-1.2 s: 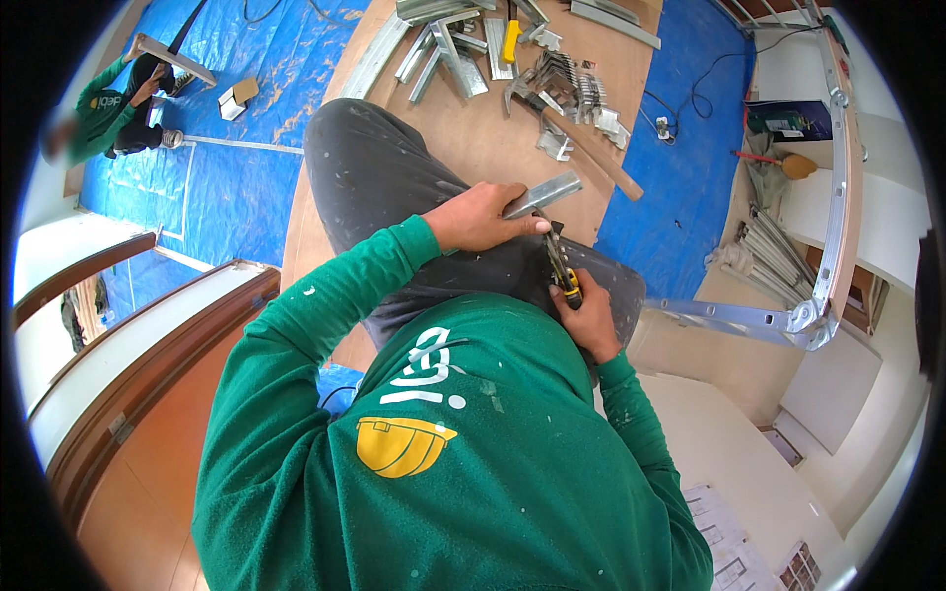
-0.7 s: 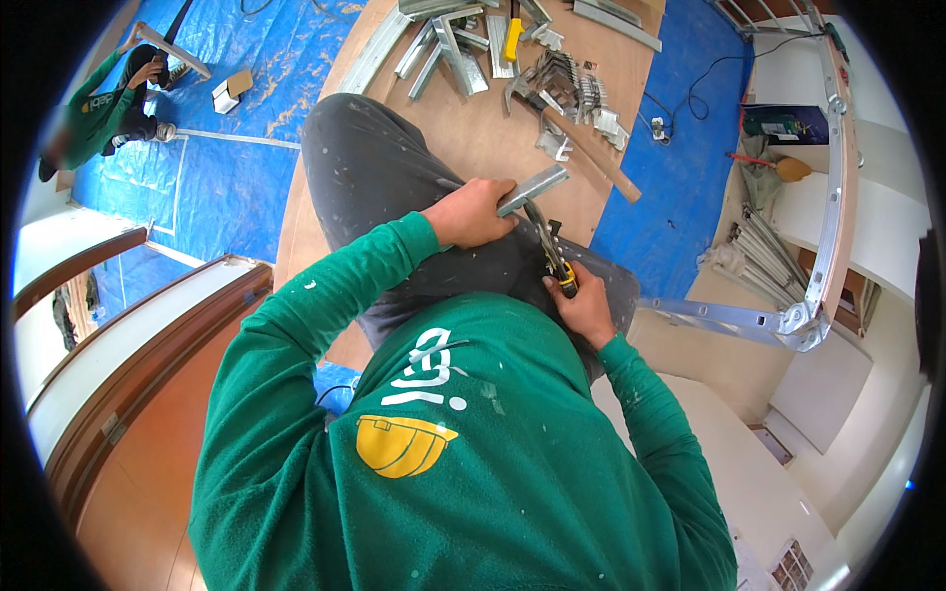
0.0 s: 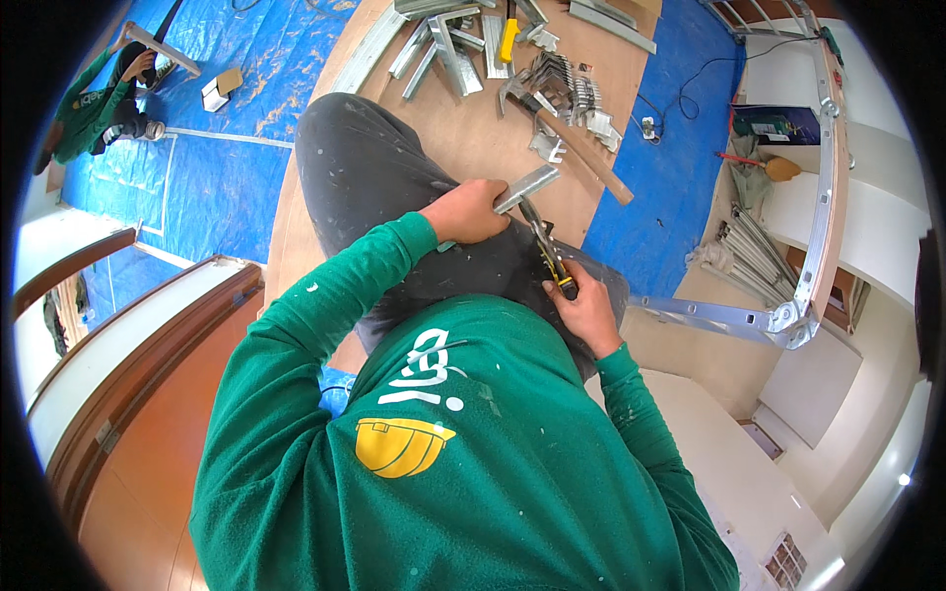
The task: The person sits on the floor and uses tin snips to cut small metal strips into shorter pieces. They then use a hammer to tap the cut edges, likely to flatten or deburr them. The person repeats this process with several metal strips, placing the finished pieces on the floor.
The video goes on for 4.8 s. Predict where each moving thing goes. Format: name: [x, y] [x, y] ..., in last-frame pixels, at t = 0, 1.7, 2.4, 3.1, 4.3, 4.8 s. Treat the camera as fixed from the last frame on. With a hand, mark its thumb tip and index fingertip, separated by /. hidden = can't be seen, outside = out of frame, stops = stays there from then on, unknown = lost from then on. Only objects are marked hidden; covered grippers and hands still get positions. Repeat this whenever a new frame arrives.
galvanized metal channel strip: [504, 202] [515, 208] [517, 210] [523, 208] [531, 211] [531, 221]
black and yellow handled tin snips: [553, 259] [557, 263] [560, 266] [575, 278] [576, 284] [566, 291]
left hand: [503, 221]/[498, 208] [507, 223]/[510, 216] [508, 224]/[506, 215] [505, 226]/[512, 219] [515, 229]/[514, 219] [508, 236]/[512, 228]
right hand: [545, 284]/[561, 263] [536, 291]/[561, 294] [541, 288]/[560, 294] [558, 304]/[577, 313] [562, 309]/[575, 318] [553, 321]/[565, 333]

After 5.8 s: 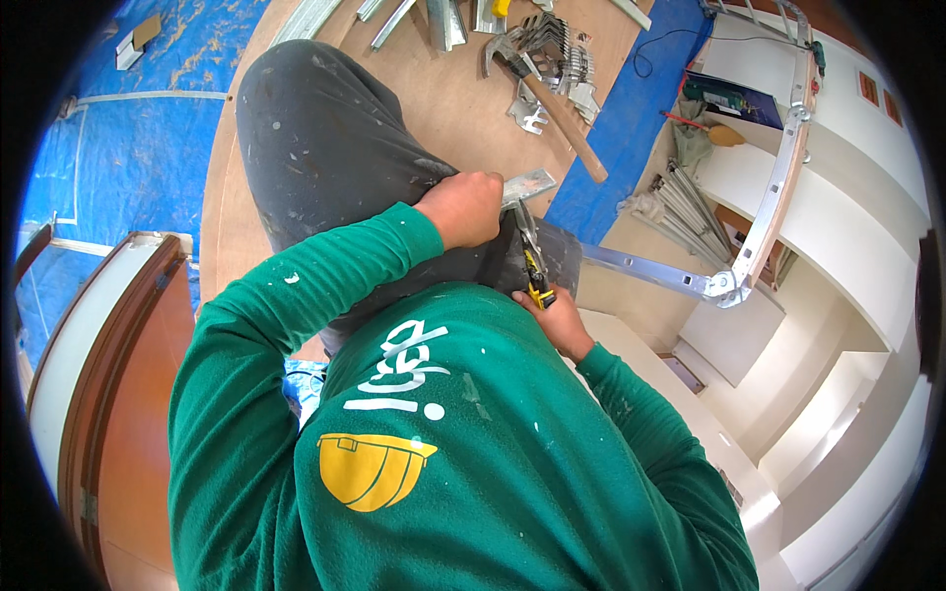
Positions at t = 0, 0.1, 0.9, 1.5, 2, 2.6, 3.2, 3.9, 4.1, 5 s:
galvanized metal channel strip: [506, 194] [504, 194] [500, 189] [507, 183] [552, 220] [576, 306] [577, 314] [582, 314] [585, 311] [490, 174]
black and yellow handled tin snips: [534, 266] [532, 267] [546, 271] [530, 257] [553, 256] [595, 282] [625, 296] [624, 288] [623, 283] [541, 232]
left hand: [482, 212]/[482, 198] [481, 212]/[482, 198] [496, 208]/[489, 191] [520, 215]/[525, 195] [548, 234]/[568, 202] [563, 282]/[612, 280] [567, 300]/[615, 292] [567, 303]/[616, 296] [567, 300]/[618, 292] [506, 214]/[499, 196]
right hand: [513, 295]/[530, 302] [512, 296]/[528, 303] [534, 302]/[542, 288] [527, 280]/[542, 256] [540, 275]/[570, 252] [585, 277]/[643, 272] [621, 277]/[685, 286] [621, 263]/[669, 273] [618, 260]/[666, 270] [549, 259]/[561, 240]

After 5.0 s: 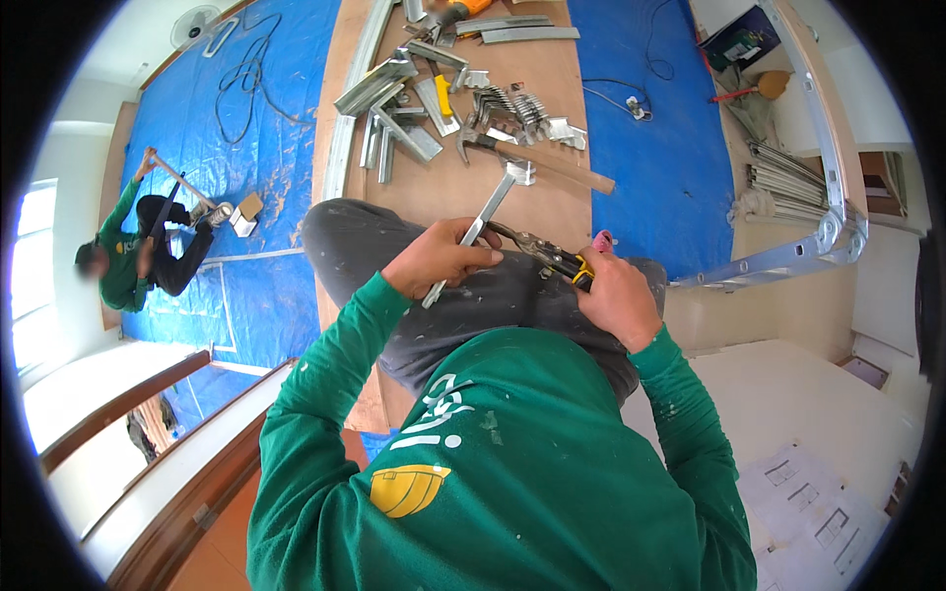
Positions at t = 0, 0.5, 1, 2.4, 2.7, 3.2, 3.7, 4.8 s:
galvanized metal channel strip: [473, 233] [476, 243] [476, 251] [480, 253] stops
black and yellow handled tin snips: [563, 263] [551, 273] [551, 280] [554, 284] [556, 286] [552, 282] [554, 281] [560, 281]
left hand: [498, 257]/[496, 247] [496, 265]/[497, 257] [494, 271]/[498, 264] [494, 273]/[499, 270] stops
right hand: [582, 284]/[588, 262] [565, 295]/[579, 279] [563, 305]/[579, 285] [565, 318]/[577, 300] [558, 317]/[574, 299] [552, 312]/[572, 296] [559, 315]/[573, 293] [564, 308]/[577, 295]

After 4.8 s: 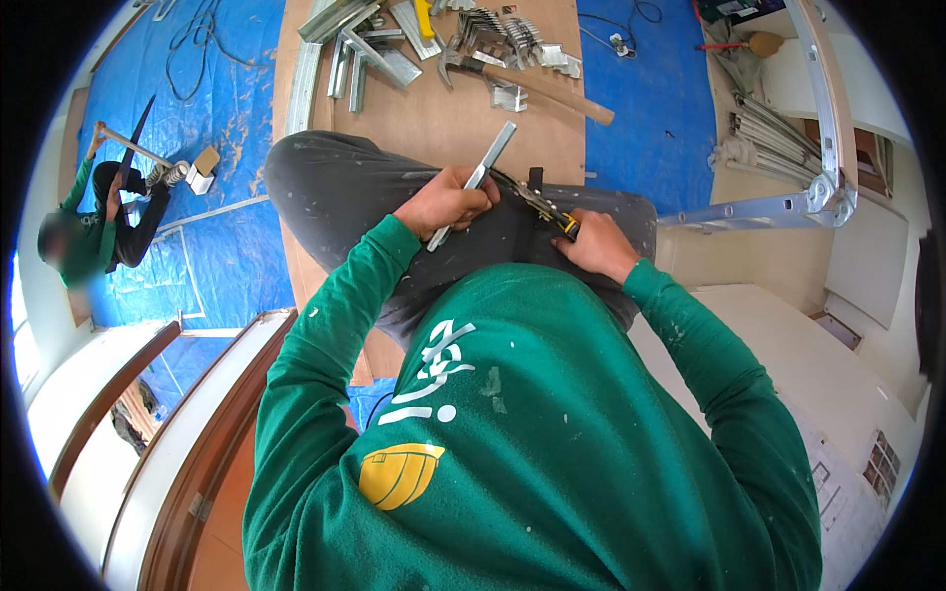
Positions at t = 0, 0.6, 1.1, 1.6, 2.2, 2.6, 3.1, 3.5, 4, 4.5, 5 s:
galvanized metal channel strip: [471, 185] [469, 186] [472, 185] [484, 183] [486, 192] [481, 194] [468, 170] [429, 150] [453, 152] [475, 141] [502, 143]
black and yellow handled tin snips: [551, 213] [547, 215] [549, 219] [556, 225] [557, 228] [552, 228] [569, 200] [548, 136] [515, 143] [540, 165] [540, 165]
left hand: [487, 205]/[493, 201] [484, 209]/[489, 204] [490, 192]/[483, 193] [495, 191]/[486, 196] [499, 197]/[492, 203] [496, 197]/[487, 205] [482, 175]/[478, 187] [448, 147]/[466, 156] [474, 157]/[494, 157] [496, 148]/[513, 151] [520, 148]/[517, 158]
right hand: [556, 242]/[569, 228] [544, 236]/[567, 229] [549, 241]/[574, 239] [555, 261]/[574, 244] [558, 261]/[578, 250] [551, 255]/[576, 251] [573, 233]/[587, 205] [545, 162]/[565, 136] [500, 156]/[527, 111] [516, 117]/[520, 79] [536, 130]/[541, 100]

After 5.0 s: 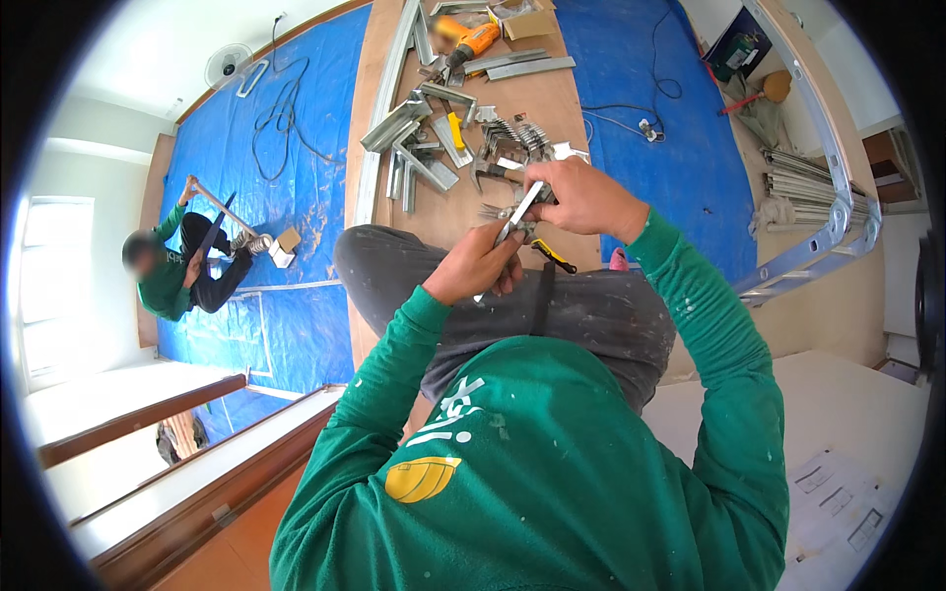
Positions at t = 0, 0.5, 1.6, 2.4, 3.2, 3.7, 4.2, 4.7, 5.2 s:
galvanized metal channel strip: [507, 232] [511, 221] [512, 142] [521, 179] [525, 226] [542, 304] [548, 328] [546, 328] [540, 314]
left hand: [520, 235]/[524, 245] [514, 227]/[502, 231] [522, 149]/[513, 163] [522, 179]/[531, 195] [529, 246]/[515, 220] [547, 331]/[545, 301] [536, 350]/[544, 325] [532, 349]/[539, 323] [528, 334]/[532, 309]
right hand: [530, 218]/[533, 193] [528, 214]/[547, 197] [524, 134]/[539, 122] [527, 163]/[535, 151] [497, 202]/[507, 206] [534, 251]/[526, 268] [551, 269]/[539, 285] [547, 275]/[532, 285] [537, 255]/[520, 248]

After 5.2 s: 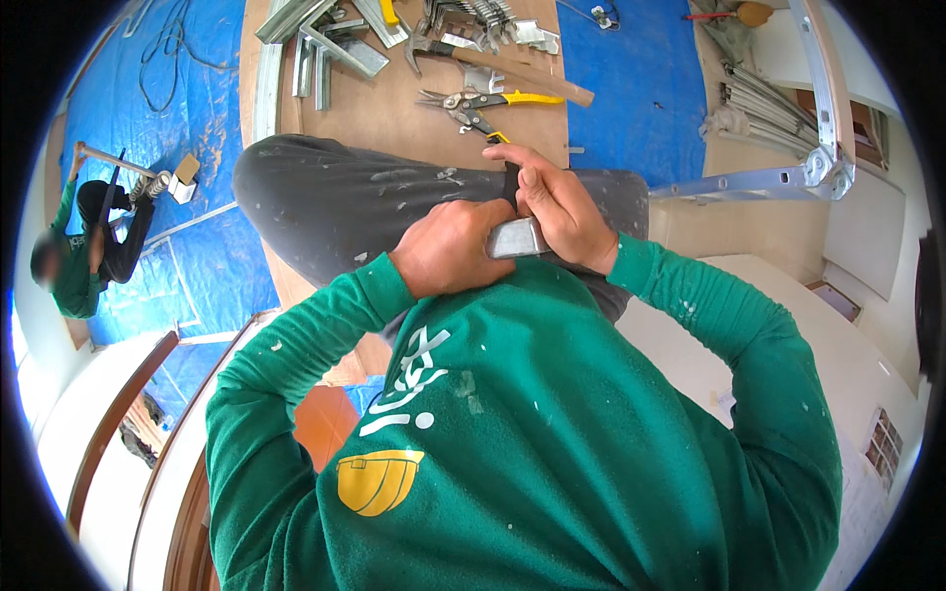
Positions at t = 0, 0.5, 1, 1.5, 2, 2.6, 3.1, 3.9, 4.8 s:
galvanized metal channel strip: [519, 238] [502, 210] [498, 208] [496, 209] [478, 200] [435, 139] [460, 143] [465, 120] [401, 126]
left hand: [501, 260]/[503, 227] [493, 235]/[494, 206] [495, 234]/[492, 203] [493, 238]/[486, 188] [486, 227]/[469, 182] [456, 145]/[436, 135] [484, 158]/[479, 155] [471, 148]/[476, 142] [420, 142]/[425, 136]
right hand: [521, 167]/[489, 153] [489, 150]/[468, 143] [483, 138]/[463, 137] [482, 136]/[469, 124] [464, 120]/[447, 115] [433, 35]/[422, 45] [500, 134]/[495, 118] [510, 123]/[508, 109] [486, 79]/[495, 65]

